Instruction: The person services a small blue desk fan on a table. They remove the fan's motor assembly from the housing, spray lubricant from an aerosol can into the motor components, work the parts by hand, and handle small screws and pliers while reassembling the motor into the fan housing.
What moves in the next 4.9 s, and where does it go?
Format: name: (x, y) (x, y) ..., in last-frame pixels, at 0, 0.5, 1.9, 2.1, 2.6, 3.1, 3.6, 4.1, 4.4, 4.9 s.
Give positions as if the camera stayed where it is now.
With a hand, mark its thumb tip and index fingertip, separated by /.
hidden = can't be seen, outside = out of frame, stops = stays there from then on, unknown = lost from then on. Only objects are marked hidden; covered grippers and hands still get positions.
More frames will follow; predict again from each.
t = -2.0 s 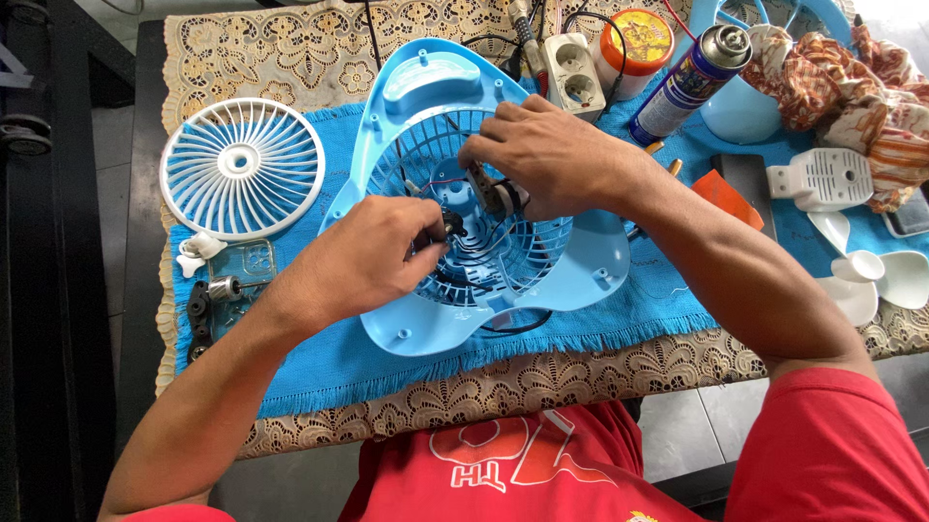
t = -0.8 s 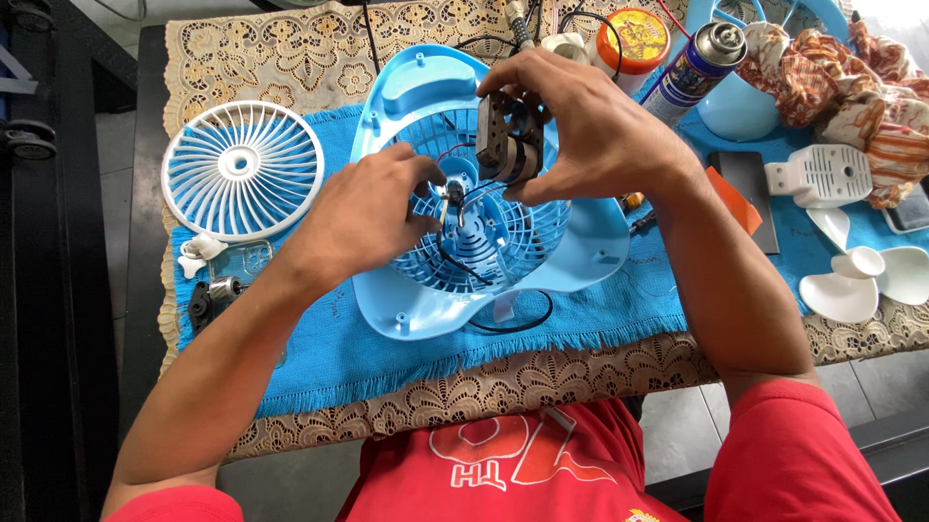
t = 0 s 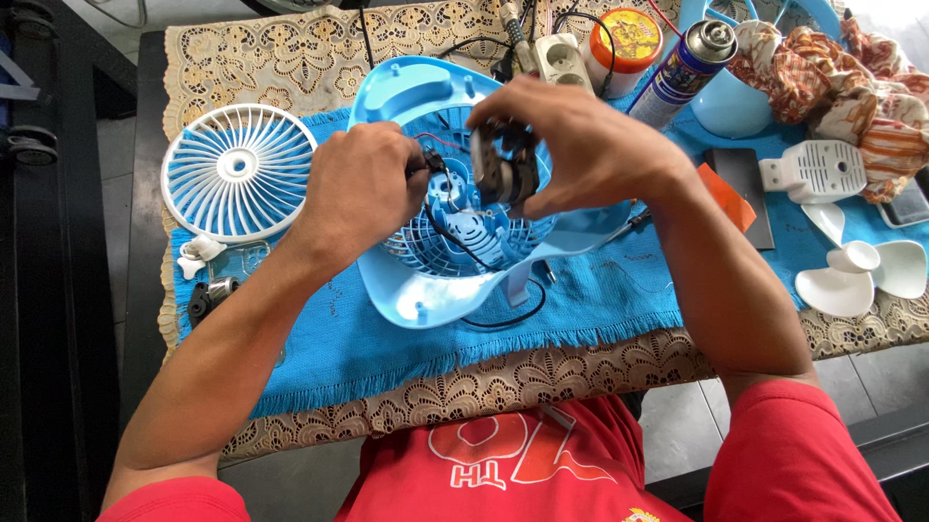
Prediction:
metal motor stator with coil: (504, 162) (504, 159) (476, 216) (482, 211) (474, 222) (464, 235) stops
black oval bearing bracket: (204, 349) (204, 349) (204, 349) (204, 349) (204, 349) (204, 349) (202, 355) (193, 367) (168, 350) (159, 349)
left hand: (421, 179)/(413, 173) (409, 197)/(398, 180) (291, 291)/(286, 269) (308, 293)/(304, 271) (265, 303)/(260, 282) (119, 357)/(116, 341) (139, 418)/(114, 395) (114, 407)/(97, 410) (72, 400)/(60, 393) (84, 396)/(76, 387)
right hand: (522, 206)/(470, 115) (516, 212)/(467, 119) (466, 290)/(432, 206) (478, 288)/(441, 206) (473, 296)/(415, 215) (278, 318)/(249, 281) (162, 357)/(134, 346) (154, 339)/(116, 326) (129, 347)/(107, 341) (147, 360)/(116, 333)

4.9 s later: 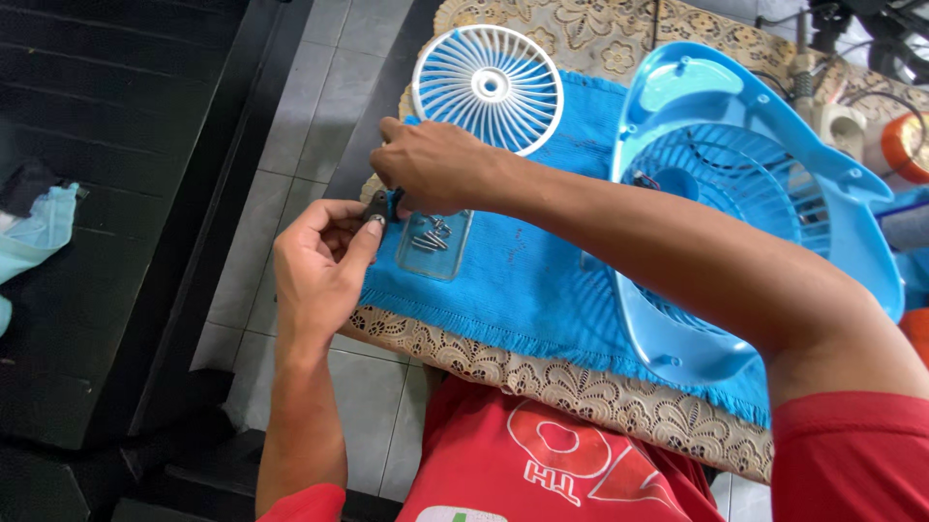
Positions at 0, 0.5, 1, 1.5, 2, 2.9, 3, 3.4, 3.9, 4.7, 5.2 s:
blue plastic fan housing: (733, 203) (733, 203) (733, 203) (733, 203) (763, 236) (839, 155) (839, 155) (839, 155) (839, 155) (852, 114) (855, 103)
silver rotor with shaft: hidden hidden (587, 104) outside outside hidden hidden hidden hidden (857, 327) (883, 329)
black oval bearing bracket: (377, 212) (499, 238) (492, 242) (608, 266) (698, 239) (830, 314) (839, 374) (753, 337) stops
black oval bearing bracket: (395, 196) (482, 173) (558, 141) outside outside outside outside (905, 344) outside outside outside
left hand: (378, 223)/(370, 212) (492, 246)/(486, 231) (488, 251)/(481, 240) (607, 272)/(601, 257) (712, 234)/(714, 208) (846, 332)/(838, 316) (858, 375)/(842, 363) (777, 339)/(762, 321) (816, 309)/(854, 268) (763, 176)/(774, 169) (776, 214)/(843, 167)
right hand: (406, 218)/(396, 181) (468, 187)/(452, 141) (538, 131)/(528, 108) (924, 205)/(886, 170) outside outside outside/(903, 286) (816, 353)/(802, 331) (822, 376)/(812, 320) (805, 337)/(807, 304) (841, 352)/(846, 293)

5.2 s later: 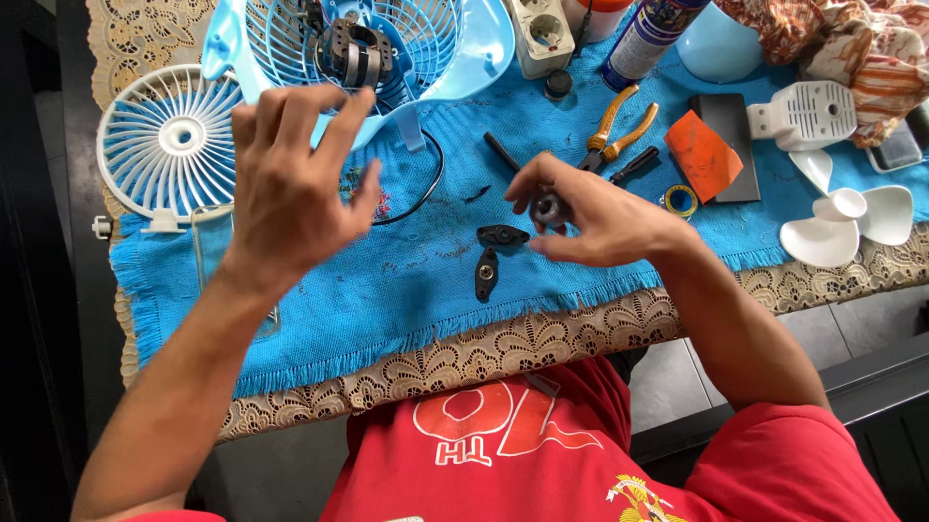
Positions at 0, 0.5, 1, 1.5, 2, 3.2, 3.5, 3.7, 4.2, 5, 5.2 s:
silver rotor with shaft: (549, 209) (491, 234) (466, 226) (456, 234) (433, 224) (425, 220) (412, 214) (409, 207) (416, 214) (420, 229) (420, 232)
blue lubricant spray can: (649, 41) (649, 41) (649, 41) (649, 41) (649, 41) (656, 17) (665, 11) (673, 9) (593, 88) (585, 85) (583, 88)
left hand: (370, 171)/(362, 109) (477, 281)/(448, 201) (448, 255)/(437, 212) (442, 251)/(459, 223) (434, 245)/(432, 217) (431, 251)/(417, 200) (426, 245)/(405, 200) (424, 233)/(404, 191) (429, 232)/(413, 202) (445, 252)/(410, 218) (446, 253)/(414, 221)
right hand: (532, 247)/(511, 191) (502, 267)/(478, 143) (480, 247)/(473, 174) (468, 261)/(485, 158) (533, 178)/(535, 173) (642, 34)/outside (651, 32)/outside (641, 54)/outside (575, 110)/(601, 48) (581, 107)/(581, 68) (582, 113)/(577, 74)

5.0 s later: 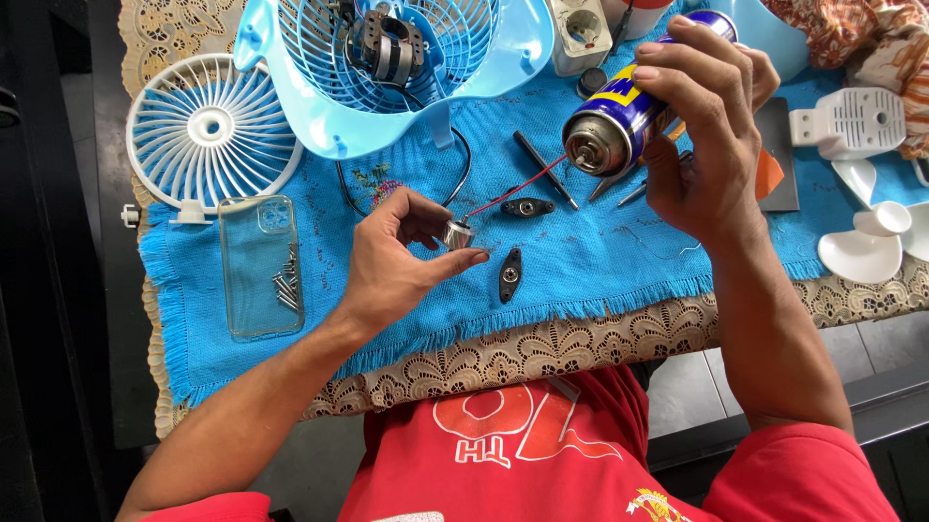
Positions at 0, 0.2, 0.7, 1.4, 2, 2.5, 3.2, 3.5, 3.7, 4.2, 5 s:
blue lubricant spray can: (646, 94) (642, 98) (639, 107) (636, 107) (635, 107) (632, 111) (633, 120) stops
right hand: (638, 117)/(644, 77) (637, 123)/(639, 83) (635, 130)/(630, 97) (637, 125)/(636, 83) (635, 125)/(626, 91) (631, 122)/(611, 103) (629, 133)/(610, 108) (628, 129)/(608, 107) (628, 129)/(607, 108) (621, 135)/(602, 113) (631, 133)/(604, 113)

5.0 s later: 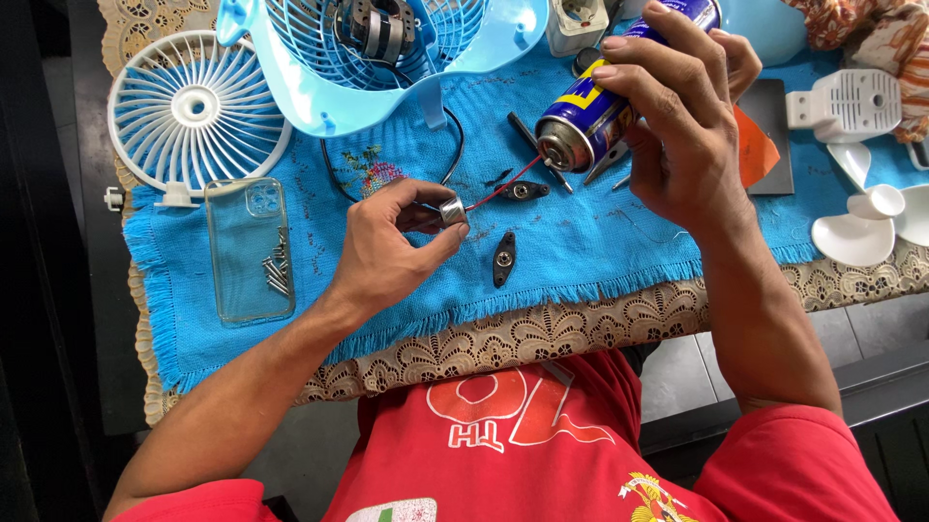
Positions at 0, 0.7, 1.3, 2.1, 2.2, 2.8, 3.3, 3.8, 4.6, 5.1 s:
silver rotor with shaft: (451, 212) (455, 210) (457, 209) (460, 210) (459, 210) (457, 207) (445, 194) (448, 194) (442, 190) (455, 191)
blue lubricant spray can: (621, 87) (622, 90) (620, 92) (622, 93) (618, 92) (647, 83) (647, 79) (636, 80) (659, 64) (751, 10)
left hand: (461, 231)/(453, 201) (462, 230)/(456, 199) (462, 227)/(457, 199) (465, 226)/(458, 198) (466, 226)/(459, 198) (461, 224)/(453, 197) (441, 202)/(450, 181) (442, 197)/(452, 193) (441, 199)/(446, 186) (457, 211)/(448, 182)
right hand: (627, 105)/(599, 82) (625, 109)/(596, 88) (619, 113)/(588, 96) (617, 113)/(589, 92) (620, 113)/(589, 92) (647, 98)/(652, 47) (644, 92)/(660, 32) (641, 98)/(652, 40) (654, 90)/(688, 27) outside

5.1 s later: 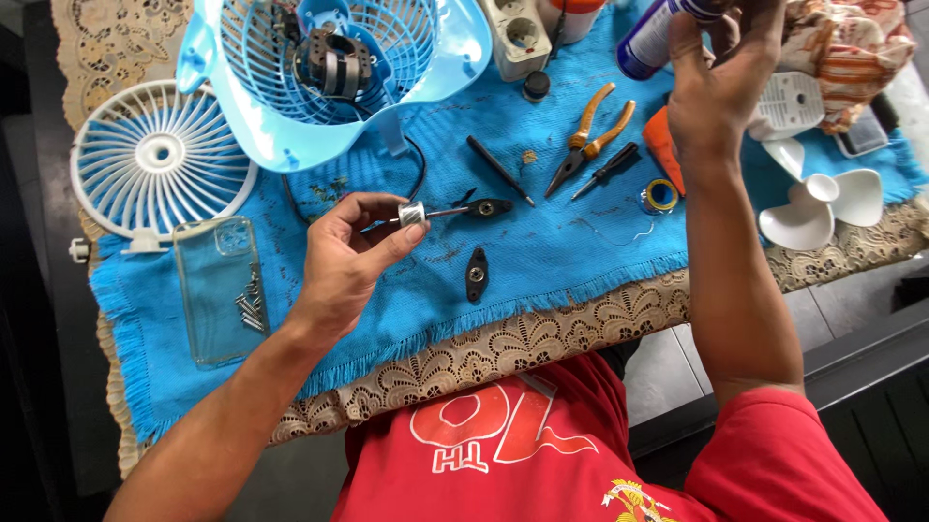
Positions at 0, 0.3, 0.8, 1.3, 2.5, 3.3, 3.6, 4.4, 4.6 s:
blue plastic fan housing: (334, 58) (334, 58) (334, 58) (334, 58) (334, 58) (334, 58) (325, 32) (305, 70) (296, 84)
silver rotor with shaft: (412, 215) (414, 217) (378, 201) (372, 197) (362, 206) (413, 200) (425, 174) (458, 200) (472, 200)
blue lubricant spray can: (660, 32) (641, 26) (631, 23) stops
left hand: (416, 233)/(406, 206) (417, 235)/(407, 207) (386, 222)/(370, 191) (380, 216)/(362, 186) (370, 228)/(345, 194) (361, 223)/(338, 175) (211, 145)/(188, 140) (172, 153)/(205, 166) (162, 177)/(199, 186)
right hand: (668, 14)/outside (636, 13)/outside (632, 36)/outside (520, 184)/(513, 156) (472, 206)/(453, 176) (452, 191)/(453, 198) (465, 168)/(460, 176) (499, 179)/(500, 194) (515, 178)/(511, 188)

